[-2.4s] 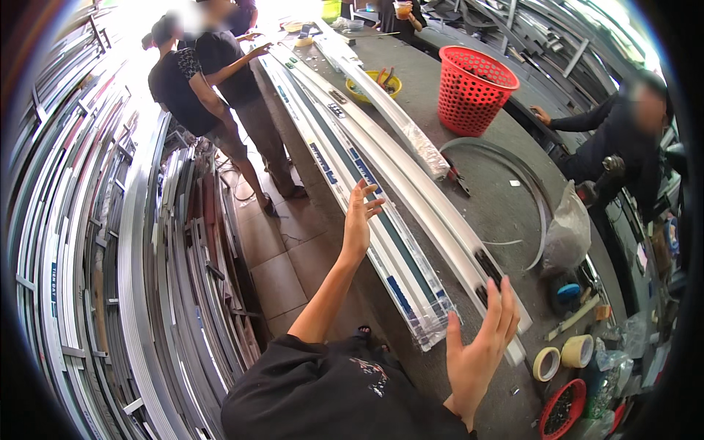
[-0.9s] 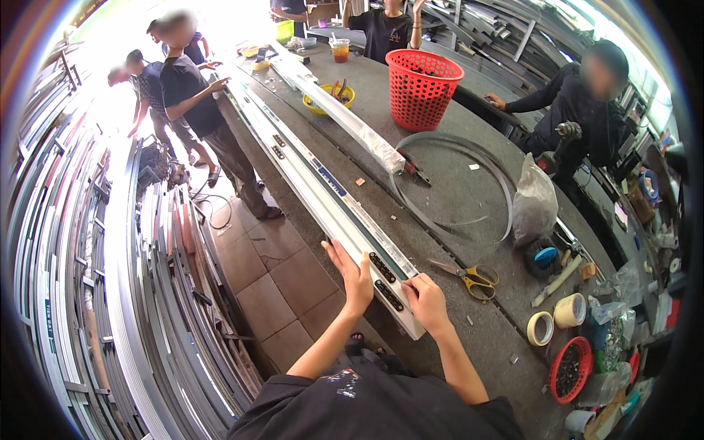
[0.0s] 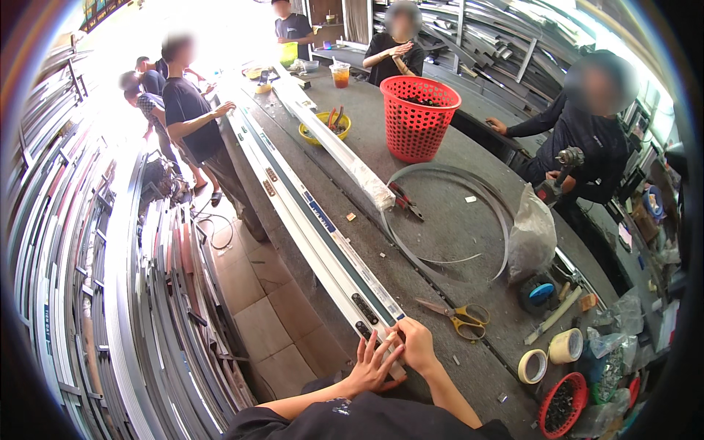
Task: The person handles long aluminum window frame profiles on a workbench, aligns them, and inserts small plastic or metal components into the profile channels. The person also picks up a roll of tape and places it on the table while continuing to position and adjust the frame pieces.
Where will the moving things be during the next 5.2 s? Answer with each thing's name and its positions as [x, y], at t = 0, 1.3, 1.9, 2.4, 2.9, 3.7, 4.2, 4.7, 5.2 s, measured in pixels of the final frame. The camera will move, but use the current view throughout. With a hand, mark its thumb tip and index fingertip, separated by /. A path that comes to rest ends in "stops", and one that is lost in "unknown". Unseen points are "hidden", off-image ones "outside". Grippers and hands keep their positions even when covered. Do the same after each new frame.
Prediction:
long white profile pair with black rollers: [301, 233] [299, 230] [300, 227] [299, 227] [299, 226] [300, 238] [281, 235] stops
left hand: [406, 377]/[402, 346] [362, 289]/[327, 266] [366, 295]/[331, 271] [366, 295]/[337, 275] [369, 296]/[339, 273] [324, 297]/[302, 277] [321, 338]/[314, 329] [290, 329]/[283, 319] [80, 331]/[66, 302]
right hand: [390, 334]/[395, 332] [377, 359]/[399, 334] [404, 353]/[415, 332] [403, 356]/[404, 345] [400, 352]/[399, 346] [409, 332]/[409, 325] [410, 328]/[408, 325] [406, 333]/[406, 328] [635, 324]/[655, 320]

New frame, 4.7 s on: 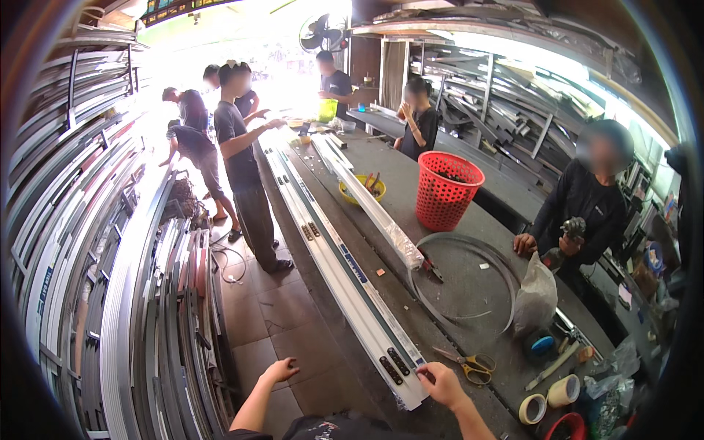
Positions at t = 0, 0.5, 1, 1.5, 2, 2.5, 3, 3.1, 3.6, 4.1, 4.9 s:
long white profile pair with black rollers: [333, 279] [333, 279] [333, 279] [333, 279] [333, 279] [333, 279] [333, 279] [333, 279] [333, 279] [288, 188] [285, 179]
plain white aluminum profile: hidden hidden hidden [286, 168] [286, 168] [286, 168] [286, 168] [286, 168] [286, 168] [284, 159] [278, 138]
left hand: [300, 368]/[293, 358] [94, 310]/[85, 276] [320, 300]/[347, 259] [350, 297]/[365, 250] [433, 282]/[443, 236] [371, 280]/[385, 215] [194, 194]/[229, 162] [195, 189]/[225, 159] [271, 196]/[270, 193] [287, 183]/[284, 176] [287, 189]/[284, 182]
right hand: [420, 376]/[420, 372] [624, 349]/[643, 344] [474, 350]/[478, 302] [451, 329]/[479, 262] [510, 286]/[479, 235] [482, 306]/[492, 239] [221, 208]/[256, 165] [226, 199]/[261, 166] [300, 199]/[318, 186] [304, 208]/[318, 199] [291, 194]/[297, 189]

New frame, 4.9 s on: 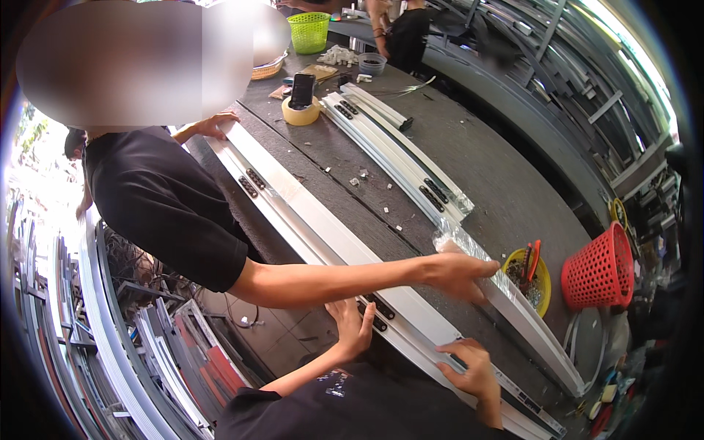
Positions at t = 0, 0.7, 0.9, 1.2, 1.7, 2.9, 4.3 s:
plastic-wrapped white profile: [526, 319] [512, 316] [528, 312] [528, 294] [429, 269] hidden [465, 383]
plain white aluminum profile: [328, 225] [344, 247] stops
left hand: [373, 306]/[346, 280] [397, 342]/[392, 333] [406, 345]/[407, 336] [461, 351]/[469, 333] [435, 270]/[458, 274] [321, 233]/[297, 214] [489, 382]/[484, 379]
right hand: [437, 368]/[441, 349] [538, 356]/[550, 341] [556, 360]/[568, 348] [553, 359]/[566, 350] [448, 343]/[475, 291] [379, 339]/[381, 314] [566, 439]/[581, 430]

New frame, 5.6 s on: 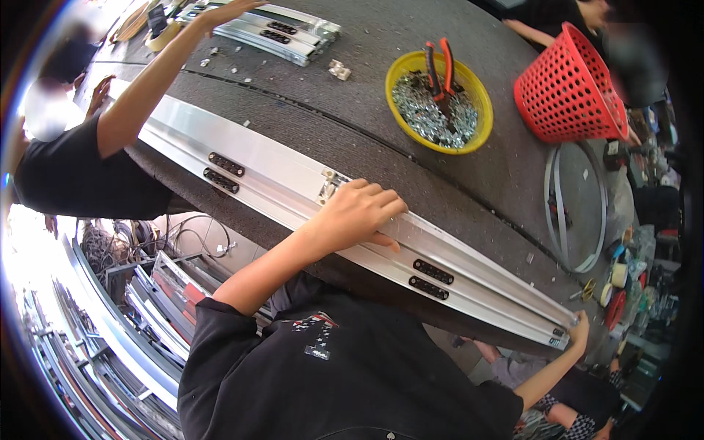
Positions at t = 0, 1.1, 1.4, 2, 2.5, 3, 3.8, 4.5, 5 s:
plastic-wrapped white profile: [468, 258] [419, 267] [418, 272] [416, 253] stops
left hand: [391, 250]/[399, 209] [323, 253]/[327, 248] [241, 214]/[256, 213] [251, 178]/[249, 160] [259, 173]/[256, 160] [258, 176]/[257, 163] [247, 161]/[252, 151] [149, 147]/[147, 135] [128, 126]/[116, 123]
right hand: [569, 328]/[577, 316] [391, 205]/[389, 197] [353, 191]/[352, 187] [320, 177]/[338, 156] [293, 168]/[306, 150] [293, 171]/[306, 151] [295, 171]/[306, 152] stops

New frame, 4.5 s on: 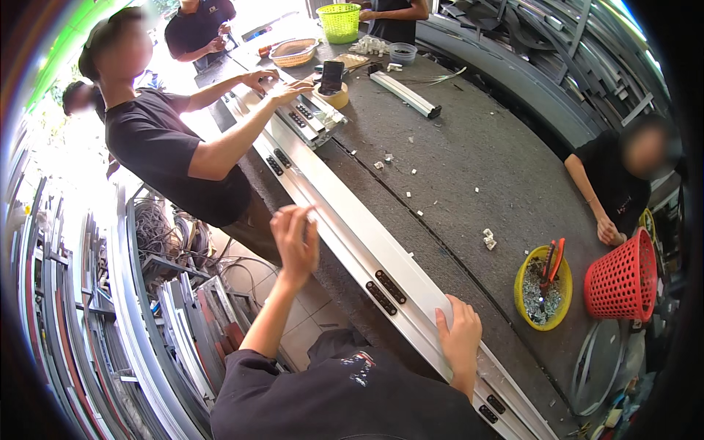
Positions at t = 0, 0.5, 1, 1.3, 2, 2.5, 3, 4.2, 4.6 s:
long white profile pair with black rollers: [401, 311] [401, 311] [401, 311] [401, 311] [401, 311] [396, 307] [384, 294] [396, 305] [401, 309]
plain white aluminum profile: [361, 218] [361, 218] [361, 218] [361, 218] [361, 218] [347, 206] [335, 198] [347, 208] [360, 222]
left hand: [310, 222]/[311, 208] [263, 162]/[250, 149] [328, 130]/[303, 100] [325, 145]/[313, 126] [425, 285]/[428, 253] [392, 302]/[362, 277] [400, 309]/[374, 281] [393, 301]/[379, 274] [387, 299]/[374, 274]
right hand: [438, 311]/[450, 297] [439, 312]/[450, 298] [436, 310]/[448, 298] [434, 309]/[447, 298] [436, 309]/[450, 296] [443, 301]/[435, 278] [438, 307]/[429, 270] [444, 273]/[429, 268] [442, 272]/[427, 267]

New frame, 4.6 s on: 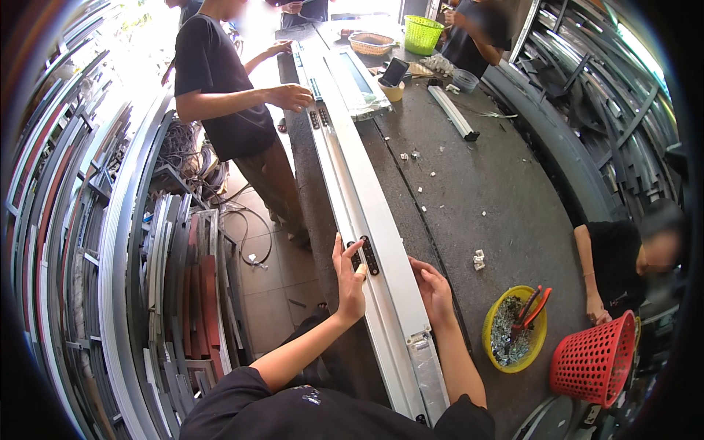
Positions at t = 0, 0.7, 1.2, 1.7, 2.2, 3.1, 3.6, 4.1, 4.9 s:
long white profile pair with black rollers: [372, 280] [376, 290] [378, 287] [380, 287] [386, 290] [386, 300] [386, 299] [388, 297] [384, 279]
left hand: [363, 269]/[361, 243] [360, 267]/[359, 243] [360, 268]/[359, 244] [359, 267]/[358, 243] [353, 266]/[352, 243] [337, 256]/[339, 233] [339, 256]/[338, 233] [341, 258]/[339, 234] [359, 269]/[355, 244]
right hand: [424, 271]/[412, 261] [422, 270]/[410, 259] [422, 270]/[409, 260] [421, 270]/[408, 259] [416, 271]/[404, 260] [405, 267]/[394, 254] [405, 267]/[395, 254] [406, 268]/[395, 255] [403, 276]/[400, 254]

